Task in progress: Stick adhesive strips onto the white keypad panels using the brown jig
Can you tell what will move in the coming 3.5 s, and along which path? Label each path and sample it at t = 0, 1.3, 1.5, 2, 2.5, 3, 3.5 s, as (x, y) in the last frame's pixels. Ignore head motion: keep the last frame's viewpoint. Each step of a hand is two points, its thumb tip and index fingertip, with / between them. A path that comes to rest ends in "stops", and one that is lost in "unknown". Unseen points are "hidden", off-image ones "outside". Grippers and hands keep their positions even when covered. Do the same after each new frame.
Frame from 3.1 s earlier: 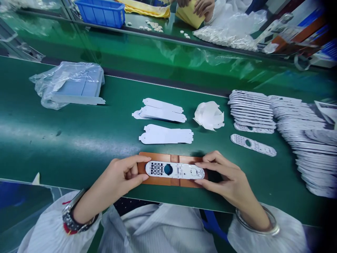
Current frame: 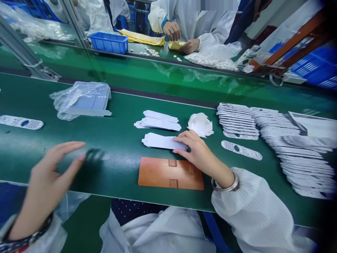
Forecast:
white-backed blue adhesive strips: (166, 142) (172, 171) (172, 171) (171, 172) (170, 173) (167, 172) (172, 172)
left hand: (91, 157)/(92, 148) (147, 172)/(153, 168) (147, 173)/(152, 167) (147, 185)/(150, 171) (142, 185)/(146, 171) (142, 181)/(144, 164) (142, 180)/(145, 162)
right hand: (175, 150)/(172, 141) (188, 178)/(181, 166) (186, 178)/(180, 166) (195, 179)/(190, 172) (191, 176)/(192, 169) (175, 170)/(175, 171) (150, 170)/(148, 174)

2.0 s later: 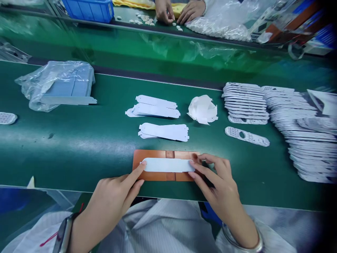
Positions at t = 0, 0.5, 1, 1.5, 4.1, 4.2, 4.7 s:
white keypad panel: (247, 136) (247, 136) (247, 136) (247, 136) (201, 207) (182, 220) (175, 169)
left hand: (140, 181)/(144, 164) (135, 181)/(140, 164) (136, 176)/(138, 157) (135, 175)/(139, 155) (134, 227)/(135, 189) (154, 225)/(158, 193) (143, 179)/(140, 152)
right hand: (195, 171)/(189, 163) (190, 168)/(191, 160) (172, 163)/(172, 164) (143, 164)/(142, 169) (218, 211)/(206, 199) (198, 224)/(185, 214) (196, 174)/(191, 161)

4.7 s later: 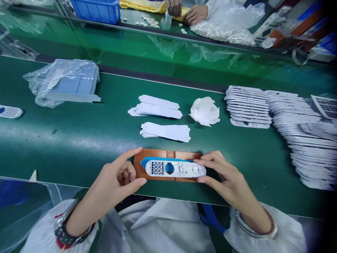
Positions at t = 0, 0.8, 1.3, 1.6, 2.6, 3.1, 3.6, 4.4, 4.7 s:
white keypad panel: (175, 169) (170, 165) (170, 165) (170, 165) (158, 196) hidden hidden hidden hidden
left hand: (143, 176)/(141, 151) (146, 168)/(149, 159) (147, 167)/(148, 160) (145, 167)/(147, 162) (139, 193)/(140, 198) unknown
right hand: (197, 175)/(192, 162) (192, 171)/(186, 156) (194, 170)/(189, 159) (195, 166)/(189, 165) (172, 197)/(170, 196) (141, 160)/(144, 165) (146, 161)/(146, 171) (136, 170)/(136, 158) (140, 164)/(140, 164)

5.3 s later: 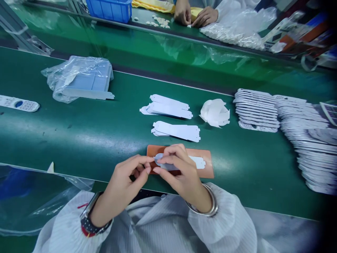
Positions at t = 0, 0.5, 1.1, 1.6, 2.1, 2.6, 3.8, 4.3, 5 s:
left hand: (149, 168)/(156, 164) (177, 171)/(183, 168) (176, 173)/(181, 173) (168, 167)/(173, 178) (165, 166)/(167, 176) (165, 162)/(166, 175) (154, 156)/(150, 165) (152, 156)/(149, 164) (177, 196)/(175, 194)
right hand: (157, 167)/(158, 165) (178, 165)/(177, 164) (178, 161)/(179, 161) (174, 163)/(179, 162) (171, 162)/(177, 162) (172, 162)/(178, 165) unknown

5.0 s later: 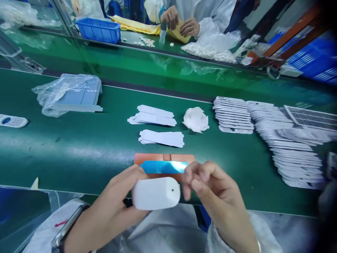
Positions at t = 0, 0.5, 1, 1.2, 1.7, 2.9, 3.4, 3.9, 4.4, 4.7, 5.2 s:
white keypad panel: hidden hidden hidden hidden (254, 129) (168, 206) (165, 179) (171, 167) (169, 167) stops
white keypad panel: hidden hidden (234, 128) (231, 131) (236, 140) stops
white backing paper: (156, 193) (204, 127) hidden hidden hidden hidden hidden hidden hidden hidden hidden
left hand: (155, 200)/(154, 199) (148, 185)/(141, 150) (117, 178)/(123, 171) (118, 178)/(122, 174) (131, 182)/(136, 185) (161, 216)/(157, 182) (148, 181)/(147, 171) (142, 171)/(144, 157) (145, 171)/(148, 163) (146, 170)/(147, 164) (146, 171)/(146, 166)
right hand: (192, 180)/(200, 183) (204, 141)/(202, 140) (238, 130)/(231, 126) (236, 134)/(230, 129) (239, 135)/(246, 131) (184, 213)/(161, 188) (187, 191)/(189, 173) (192, 171)/(188, 160) (188, 172)/(185, 160) stops

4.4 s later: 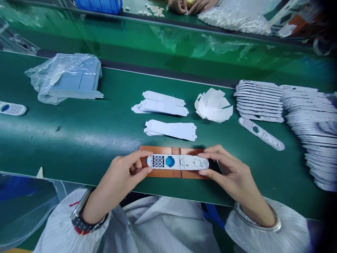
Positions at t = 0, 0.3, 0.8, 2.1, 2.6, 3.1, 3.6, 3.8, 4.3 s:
white keypad panel: (177, 162) (177, 162) (176, 162) (168, 173) hidden hidden hidden hidden hidden
left hand: (150, 166)/(153, 157) (151, 165)/(153, 158) (151, 166)/(152, 160) (155, 172)/(161, 178) unknown
right hand: (200, 169)/(197, 155) (199, 169)/(196, 157) (197, 168)/(194, 156) (187, 175)/(182, 174) (145, 164)/(154, 166) (173, 144)/(173, 139) (185, 139)/(185, 128) (185, 136)/(186, 126) (195, 135)/(188, 132)

